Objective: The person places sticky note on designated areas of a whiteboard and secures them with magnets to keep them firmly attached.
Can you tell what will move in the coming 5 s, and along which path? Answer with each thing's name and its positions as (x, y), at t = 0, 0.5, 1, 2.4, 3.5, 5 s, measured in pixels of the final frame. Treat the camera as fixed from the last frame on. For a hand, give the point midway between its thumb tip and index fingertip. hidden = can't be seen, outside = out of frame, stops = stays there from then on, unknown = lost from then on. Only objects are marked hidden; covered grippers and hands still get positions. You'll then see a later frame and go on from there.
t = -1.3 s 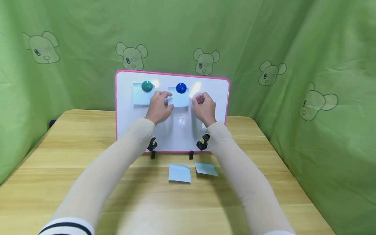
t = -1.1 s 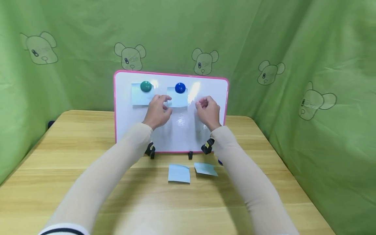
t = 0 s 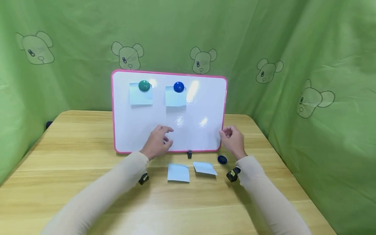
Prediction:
light blue sticky note: (179, 173) (179, 173) (179, 173) (179, 174) (179, 175) (183, 153)
round blue magnet: (222, 159) (222, 159) (221, 160) (222, 158) hidden (225, 146)
left hand: (183, 136) (182, 148) (184, 162) (186, 171) (185, 173) (188, 150)
right hand: (230, 131) (230, 144) (228, 153) (227, 158) (229, 157) (232, 146)

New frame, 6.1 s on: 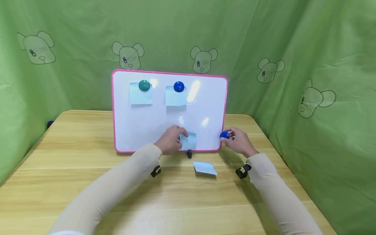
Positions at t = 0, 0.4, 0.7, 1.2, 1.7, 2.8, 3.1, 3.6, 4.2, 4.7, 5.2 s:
light blue sticky note: (188, 141) (191, 136) (193, 132) (197, 126) (199, 122) (204, 111) (203, 109) (203, 105) (202, 102) stops
round blue magnet: (224, 136) (223, 132) (222, 129) (220, 124) (219, 119) (215, 110) (213, 108) (211, 103) (209, 97) (207, 93) (205, 90)
left hand: (193, 141) (196, 135) (198, 130) (202, 125) (205, 121) (209, 110) (208, 108) (208, 105) (207, 100) stops
right hand: (231, 136) (231, 131) (230, 128) (228, 123) (228, 118) (224, 110) (223, 107) (221, 102) (219, 97) (218, 92) (217, 88)

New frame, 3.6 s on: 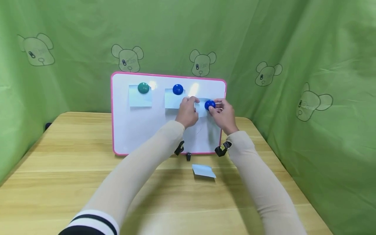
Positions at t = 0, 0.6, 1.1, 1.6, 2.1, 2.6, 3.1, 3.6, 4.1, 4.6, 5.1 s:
round blue magnet: (210, 105) (208, 100) (206, 96) (204, 93) stops
left hand: (207, 107) (206, 103) (206, 101) (206, 101) (206, 102) (206, 104) (205, 116) (203, 133) (202, 145) (203, 153) (207, 163)
right hand: (220, 105) (218, 99) (217, 95) (216, 91) (216, 93) (219, 95) (227, 106) (236, 123) (250, 138) (259, 150) (259, 162)

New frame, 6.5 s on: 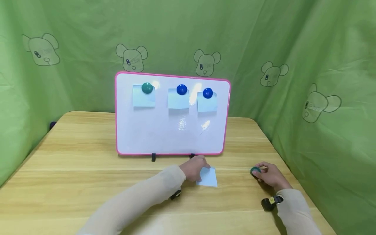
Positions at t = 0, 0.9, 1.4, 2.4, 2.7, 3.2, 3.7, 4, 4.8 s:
light blue sticky note: (207, 177) (204, 167) (199, 158) (186, 147) (184, 144) (177, 140) (170, 139) (162, 138) (151, 137)
round green magnet: (256, 172) (252, 163) (248, 154) (226, 144) (220, 142) (210, 138) (201, 132) (193, 131) (176, 130)
left hand: (214, 173) (210, 161) (206, 154) (193, 144) (191, 142) (182, 136) (173, 136) (166, 135) (155, 134)
right hand: (262, 170) (259, 160) (256, 150) (234, 142) (228, 140) (218, 136) (209, 131) (202, 129) (185, 129)

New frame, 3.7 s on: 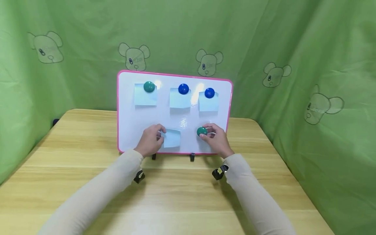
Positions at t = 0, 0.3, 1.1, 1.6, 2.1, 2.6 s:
light blue sticky note: (171, 138) (163, 137) (153, 135) (149, 135) stops
round green magnet: (202, 132) (194, 130) (177, 130) (169, 129) (161, 129) (149, 131)
left hand: (174, 135) (167, 134) (156, 133) (153, 133) stops
right hand: (210, 131) (203, 129) (187, 129) (178, 129) (171, 131) (161, 133)

